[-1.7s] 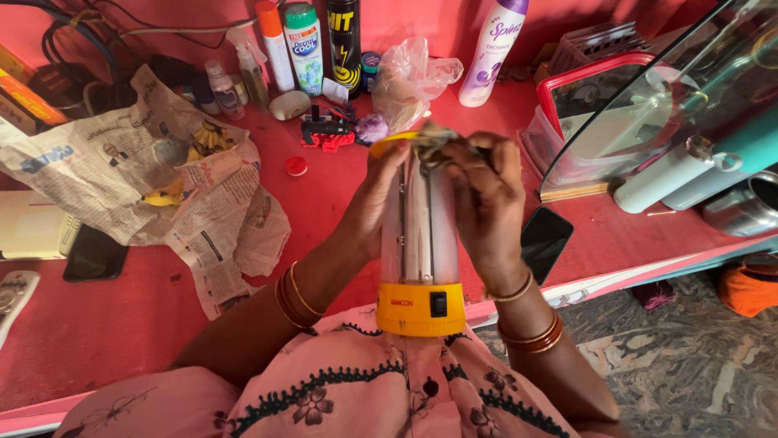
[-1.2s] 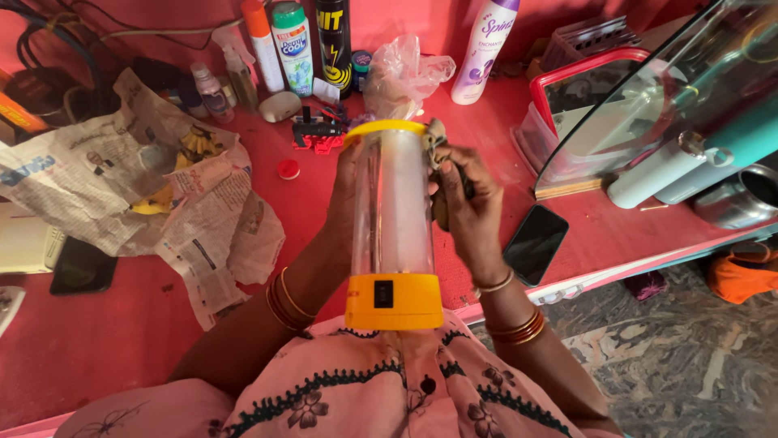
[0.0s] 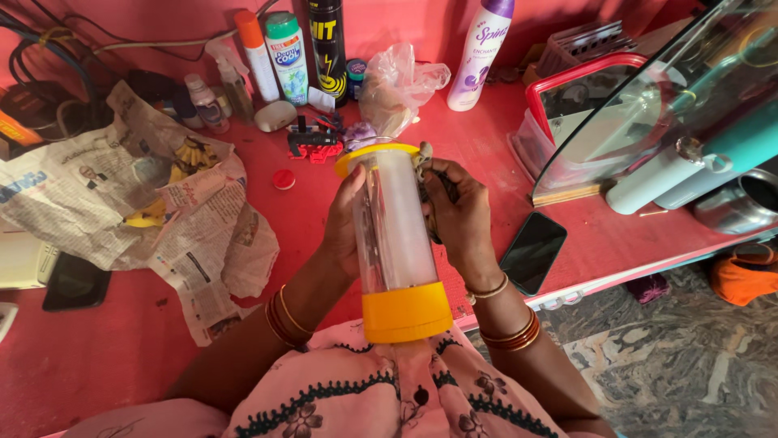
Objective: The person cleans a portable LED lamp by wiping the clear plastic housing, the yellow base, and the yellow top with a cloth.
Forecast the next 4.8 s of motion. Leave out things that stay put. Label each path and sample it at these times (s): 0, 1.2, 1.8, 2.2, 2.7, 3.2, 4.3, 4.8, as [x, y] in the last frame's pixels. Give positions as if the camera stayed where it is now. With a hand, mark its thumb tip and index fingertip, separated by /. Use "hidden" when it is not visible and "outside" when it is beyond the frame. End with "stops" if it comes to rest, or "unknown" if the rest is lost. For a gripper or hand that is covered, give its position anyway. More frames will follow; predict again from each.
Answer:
yellow and clear LED lamp: [394, 243] [398, 231] [404, 239] [409, 236] [404, 234] [407, 237] [404, 239] [354, 188]
dark olive cloth: [429, 185] [436, 194] [420, 174] [457, 207] [426, 199] [417, 204] [449, 156] [370, 239]
left hand: [356, 163]/[413, 168] [360, 171]/[398, 170] [383, 185]/[400, 157] [411, 202]/[396, 151] [389, 193]/[399, 163] [401, 224]/[381, 159] [343, 180]/[404, 174] [292, 145]/[346, 141]
right hand: [427, 177]/[418, 169] [439, 194]/[433, 176] [426, 202]/[411, 180] [444, 196]/[439, 178] [398, 226]/[398, 224] [415, 214]/[415, 219] [429, 177]/[429, 148] [360, 274]/[353, 271]

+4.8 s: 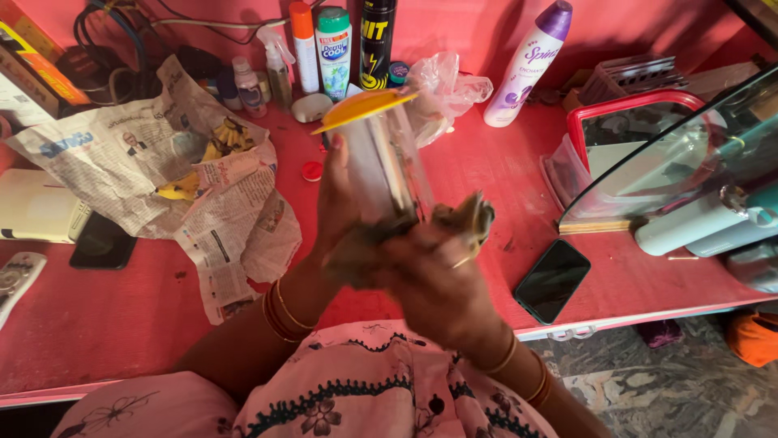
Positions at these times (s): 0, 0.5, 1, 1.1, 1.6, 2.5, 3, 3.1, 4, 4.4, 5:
yellow and clear LED lamp: [389, 185] [418, 231] [413, 202] [420, 203] [413, 223] [402, 217] [389, 220] [397, 228] [370, 197] [393, 206] [418, 204]
dark olive cloth: [404, 238] [455, 192] [421, 251] [431, 233] [443, 241] [439, 219] [416, 228] [421, 233] [418, 215] [449, 219] [447, 279]
left hand: [335, 134]/[387, 137] [366, 167]/[409, 158] [367, 168]/[388, 148] [393, 197]/[404, 156] [421, 243]/[393, 147] [403, 217]/[385, 145] [389, 211]/[370, 156] [401, 223]/[382, 164] [350, 158]/[330, 117] [379, 184]/[359, 130] [399, 171]/[371, 110]
right hand: [388, 272]/[383, 268] [456, 219]/[455, 195] [404, 282]/[407, 275] [405, 270]/[416, 271] [421, 257]/[437, 255] [434, 234]/[443, 206] [418, 243]/[425, 239] [422, 242]/[434, 231] [431, 233]/[421, 206] [440, 244]/[461, 212] [400, 267]/[424, 210]

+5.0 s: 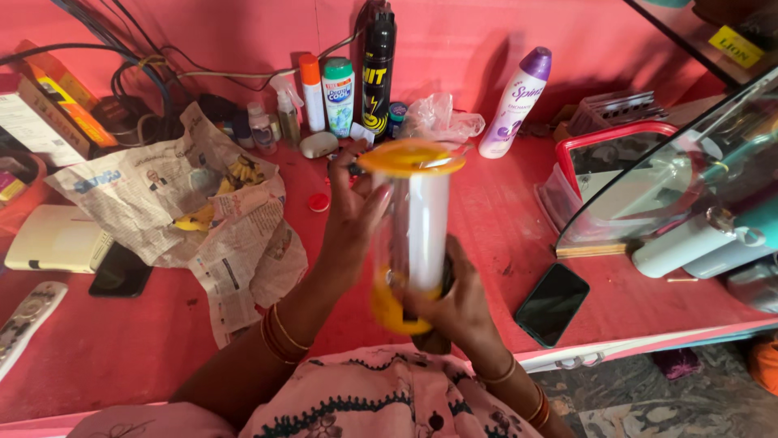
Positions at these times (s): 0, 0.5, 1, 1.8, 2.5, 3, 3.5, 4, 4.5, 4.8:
yellow and clear LED lamp: [410, 234] [390, 200] [402, 140] [428, 182] [404, 209] stops
dark olive cloth: [440, 304] [443, 248] [449, 171] [456, 174] [427, 212] [419, 253] [423, 228] [423, 236] [421, 233] [412, 256]
left hand: [390, 204]/[367, 152] [385, 164]/[347, 136] [387, 116]/[377, 85] [434, 159]/[417, 123] [419, 200]/[411, 176] [423, 220]/[417, 192] [414, 220]/[403, 184] [421, 216]/[413, 189] [420, 214]/[411, 186] [418, 214]/[410, 182]
right hand: [395, 292]/[417, 239] [461, 246]/[444, 223] [443, 200]/[449, 163] [466, 154]/[471, 127] [437, 186]/[435, 169] [434, 211]/[423, 205] [440, 203]/[436, 188] [433, 215]/[434, 203] [429, 215]/[430, 200] [409, 242]/[413, 219]

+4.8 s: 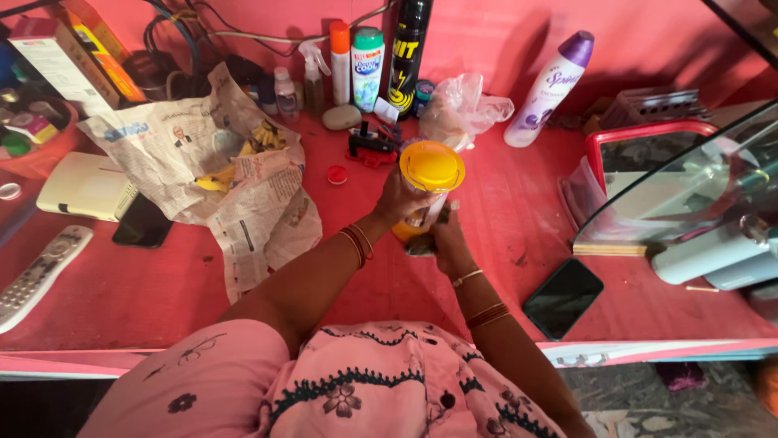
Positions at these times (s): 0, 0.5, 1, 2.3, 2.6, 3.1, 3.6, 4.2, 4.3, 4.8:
yellow and clear LED lamp: [424, 192] [424, 193] [428, 194] [422, 200] [430, 203] [435, 200] [431, 207] [429, 206] [429, 204] [431, 198]
dark olive cloth: [428, 236] [428, 236] [434, 225] [431, 236] [439, 235] [445, 232] [440, 239] [448, 239] [450, 236] [455, 233]
left hand: [439, 194]/[434, 160] [443, 193]/[435, 160] [443, 195]/[438, 161] [441, 199]/[434, 165] [446, 204]/[438, 166] [449, 204]/[446, 168] [448, 208]/[443, 171] [445, 202]/[443, 168] [447, 199]/[442, 164] [445, 191]/[443, 162]
right hand: [426, 222]/[432, 199] [428, 221]/[430, 201] [440, 215]/[440, 195] [435, 237]/[444, 215] [443, 234]/[452, 218] [459, 227]/[466, 212] [446, 230]/[452, 217] [434, 248]/[449, 224] [427, 252]/[450, 224] [435, 252]/[450, 224]

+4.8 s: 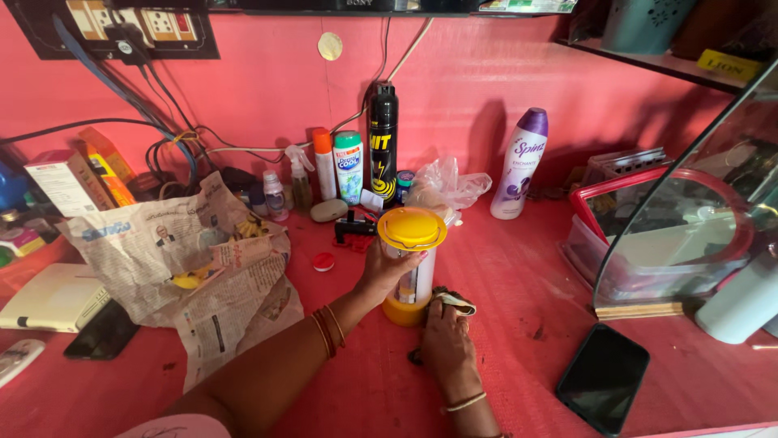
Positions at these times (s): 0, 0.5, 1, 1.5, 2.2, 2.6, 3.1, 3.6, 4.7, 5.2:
yellow and clear LED lamp: [410, 264] [413, 272] [403, 282] [404, 294] [411, 291] [404, 297] [395, 305] [402, 298] [424, 303] [405, 298]
dark olive cloth: [447, 307] [449, 310] [432, 280] [428, 296] [429, 326] [420, 347] [412, 336] [417, 335] [422, 356] [409, 352]
left hand: [423, 254]/[417, 226] [421, 268]/[424, 248] [441, 255]/[428, 221] [439, 266]/[440, 254] [444, 254]/[435, 249] [432, 249]/[410, 229] [430, 298]/[430, 266] [438, 267]/[414, 249] [447, 253]/[447, 248] [446, 271]/[437, 258]
right hand: [428, 331]/[440, 297] [430, 334]/[443, 304] [434, 282]/[446, 261] [437, 290]/[438, 276] [435, 303]/[436, 290] [426, 321]/[428, 304] [415, 337]/[412, 314] [432, 328]/[439, 318] [442, 334]/[454, 313] [432, 333]/[436, 317]

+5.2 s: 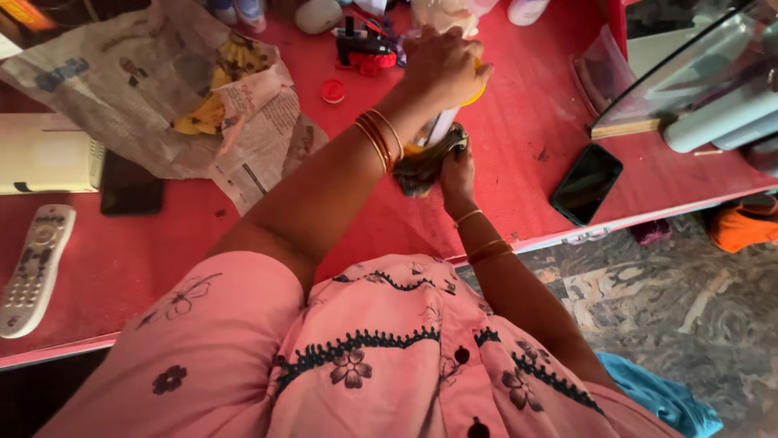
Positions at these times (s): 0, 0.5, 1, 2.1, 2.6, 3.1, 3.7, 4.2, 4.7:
yellow and clear LED lamp: [440, 109] [439, 115] [418, 105] [418, 105] [418, 105] [418, 105] [427, 112] stops
dark olive cloth: [428, 163] [428, 163] [427, 153] [416, 159] [418, 158] [418, 159] [446, 138] stops
left hand: [489, 75]/[475, 57] [491, 58]/[464, 31] [345, 64]/[323, 34] [227, 81]/[207, 73] unknown
right hand: [453, 143]/[457, 126] [449, 149]/[451, 129] [446, 155]/[453, 127] [437, 156]/[444, 135] [439, 155]/[444, 132] [440, 157]/[447, 134] [466, 118]/[455, 105] [459, 132]/[459, 109] [454, 140]/[462, 117]

